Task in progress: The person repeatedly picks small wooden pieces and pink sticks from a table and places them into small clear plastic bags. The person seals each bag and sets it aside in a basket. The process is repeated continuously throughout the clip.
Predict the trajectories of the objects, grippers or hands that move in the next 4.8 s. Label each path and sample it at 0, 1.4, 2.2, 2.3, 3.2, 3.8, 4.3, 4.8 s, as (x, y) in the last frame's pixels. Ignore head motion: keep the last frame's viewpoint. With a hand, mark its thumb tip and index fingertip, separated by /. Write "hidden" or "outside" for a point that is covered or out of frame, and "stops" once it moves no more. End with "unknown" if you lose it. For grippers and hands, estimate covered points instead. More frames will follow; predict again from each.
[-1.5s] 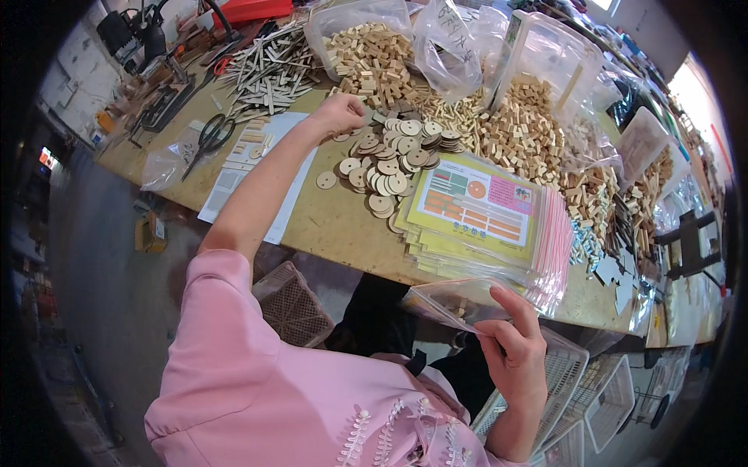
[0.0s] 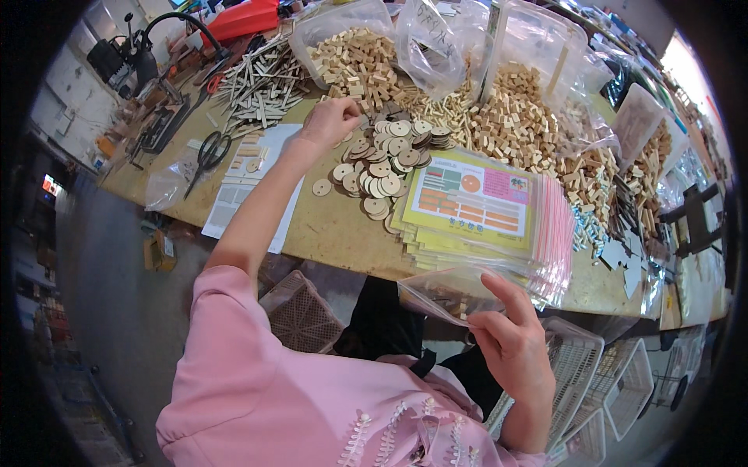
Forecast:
clear zip bag with printed card: (451, 298) (448, 296) (450, 297) (450, 297) (449, 297) (474, 321) (470, 322) (467, 313)
handful of small wooden blocks: hidden (322, 124) (329, 129) (329, 126) (332, 109) (477, 310) (467, 321) hidden
left hand: (358, 122)/(356, 115) (319, 126)/(316, 122) (328, 132)/(329, 124) (330, 130)/(329, 124) (339, 122)/(330, 115) (461, 310)/(481, 293) (469, 293)/(500, 282) (259, 121)/(267, 111)

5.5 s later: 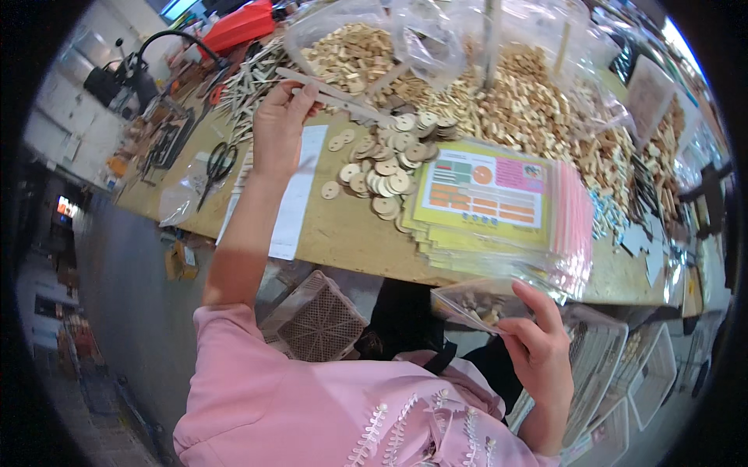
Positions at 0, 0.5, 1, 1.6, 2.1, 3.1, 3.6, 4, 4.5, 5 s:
clear zip bag with printed card: (479, 306) (442, 283) (440, 287) (470, 303) (475, 311) (457, 300) (445, 313) (465, 321) (449, 324) (585, 379)
bunch of flat wooden sticks: (327, 93) (481, 259) (455, 285) (302, 113) hidden hidden hidden hidden hidden hidden
flat wooden stick with hole: hidden (526, 287) (491, 304) (490, 286) (484, 293) hidden hidden hidden hidden hidden
left hand: (310, 88)/(316, 81) (473, 259)/(483, 241) (447, 286)/(464, 279) (281, 105)/(283, 103) (361, 101)/(374, 95) (462, 323)/(480, 296) (449, 308)/(458, 315) (496, 335)/(506, 326) (471, 336)/(473, 337) (511, 295)/(522, 288)
right hand: (504, 335)/(507, 325) (502, 329)/(507, 323) (497, 335)/(501, 328) (507, 334)/(510, 328) (505, 335)/(508, 328) (520, 350)/(523, 342) (548, 344)/(549, 338) (520, 343)/(528, 336) (550, 349)/(552, 347) (592, 404)/(595, 399)

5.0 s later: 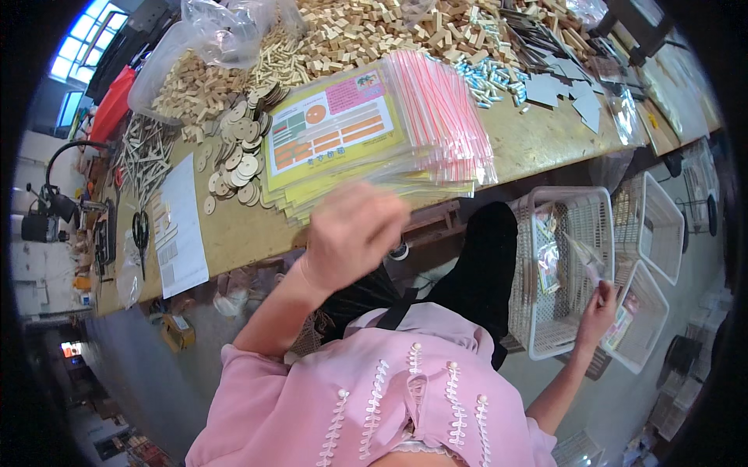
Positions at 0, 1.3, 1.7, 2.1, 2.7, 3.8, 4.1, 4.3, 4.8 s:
clear zip bag with printed card: (587, 259) (549, 252) stops
clear zip bag with printed card: (333, 124) (402, 222) (454, 259) (442, 255) (481, 268) (562, 194) (570, 196) stops
left hand: (398, 216)/(400, 204) (398, 291)/(414, 283) (431, 288)/(437, 277) (419, 245)/(422, 247) (475, 254)/(482, 244) (561, 173)/(574, 172) (574, 173)/(583, 172) (576, 72)/(588, 70) (564, 37)/(572, 29)
right hand: (597, 288)/(599, 282) (438, 280)/(429, 288) (439, 271)/(438, 283) (439, 287)/(446, 289) (497, 280)/(497, 274) (575, 229)/(581, 221) stops

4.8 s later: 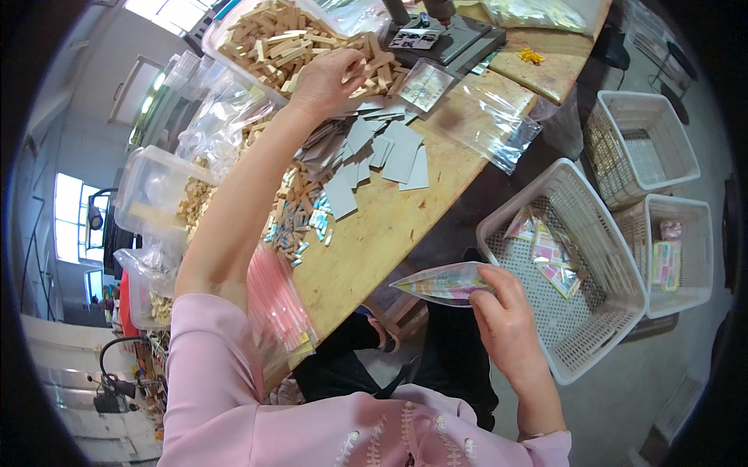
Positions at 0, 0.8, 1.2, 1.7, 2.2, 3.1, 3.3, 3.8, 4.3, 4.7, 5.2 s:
clear zip bag with printed card: (442, 284) (379, 328) (377, 331) (374, 329) (363, 334) (361, 337) (361, 343) (354, 388) (340, 380) (344, 376) (311, 387)
few long wooden blocks: (353, 72) (395, 326) (384, 334) (381, 333) (378, 337) (371, 344) (359, 353) hidden hidden hidden hidden
short wooden blocks: hidden hidden hidden (263, 175) (356, 338) hidden hidden hidden hidden hidden hidden
gray square piece: hidden hidden hidden hidden hidden hidden (344, 343) (369, 378) (355, 370) hidden hidden
pinch of small wooden blocks: hidden hidden hidden hidden hidden hidden hidden hidden (228, 233) (245, 216) (269, 379)
left hand: (360, 78)/(361, 59) (356, 299)/(353, 285) (254, 167)/(250, 154) (266, 174)/(263, 167) (333, 324)/(333, 304) (324, 277)/(326, 266) (332, 343)/(332, 326) (232, 254)/(233, 246) (235, 238)/(231, 227) (248, 222)/(245, 212) (271, 379)/(268, 368)
right hand: (478, 307)/(479, 296) (420, 344)/(419, 338) (416, 346)/(414, 343) (412, 344)/(410, 340) (398, 354)/(391, 343) (396, 353)/(393, 347) (387, 355)/(382, 352) (391, 403)/(385, 400) (375, 394)/(368, 391) (377, 389)/(369, 385) (334, 396)/(326, 393)

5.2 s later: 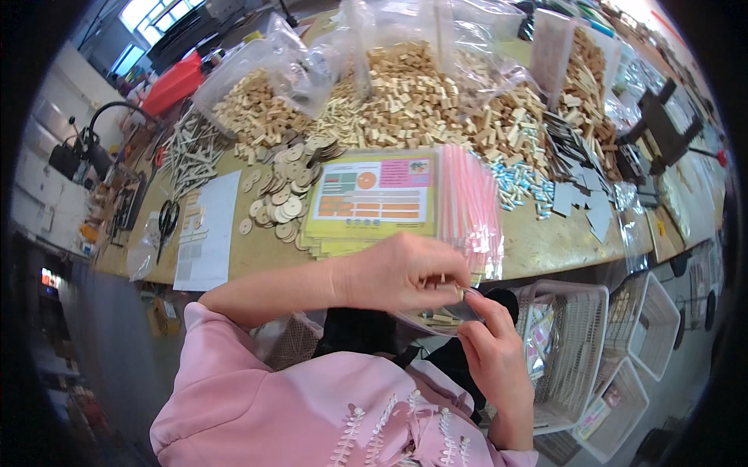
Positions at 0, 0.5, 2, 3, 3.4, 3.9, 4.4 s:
clear zip bag with printed card: (442, 315) (412, 308) (389, 323) (363, 320) (360, 316) (377, 319) (377, 317)
left hand: (451, 287)/(457, 275) (353, 123)/(347, 120) (390, 312)/(395, 305) (290, 210)/(289, 204) (308, 209)/(311, 196) (296, 183)/(299, 163) (290, 151)/(278, 148)
right hand: (464, 335)/(466, 330) (442, 333)/(442, 327) (411, 334)/(412, 328) (396, 338)/(395, 332) (395, 335)/(394, 329) (408, 339)/(406, 332) (411, 337)/(408, 330)

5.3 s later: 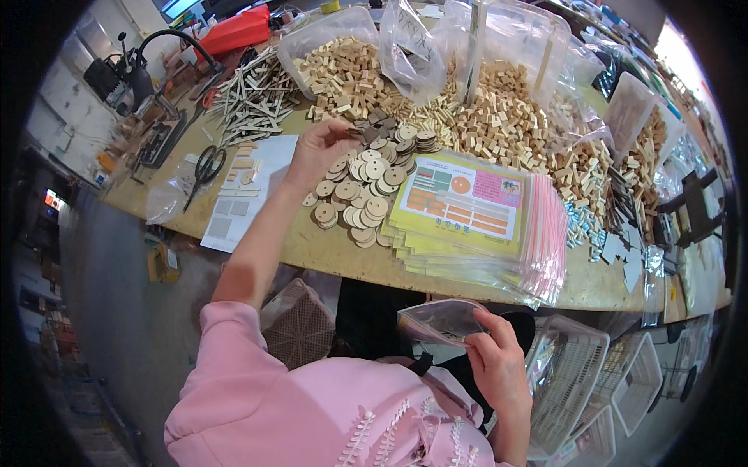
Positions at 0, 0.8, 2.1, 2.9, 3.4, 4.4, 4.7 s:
handful of small wooden blocks: hidden hidden (316, 126) (391, 193) (445, 317) hidden hidden
thin flat wooden stick: hidden hidden hidden hidden hidden (252, 101) (240, 88)
left hand: (354, 145)/(354, 131) (405, 204)/(406, 191) (324, 137)/(323, 130) (396, 210)/(406, 201) (420, 245)/(432, 229) (253, 109)/(249, 100) (248, 100)/(243, 96)

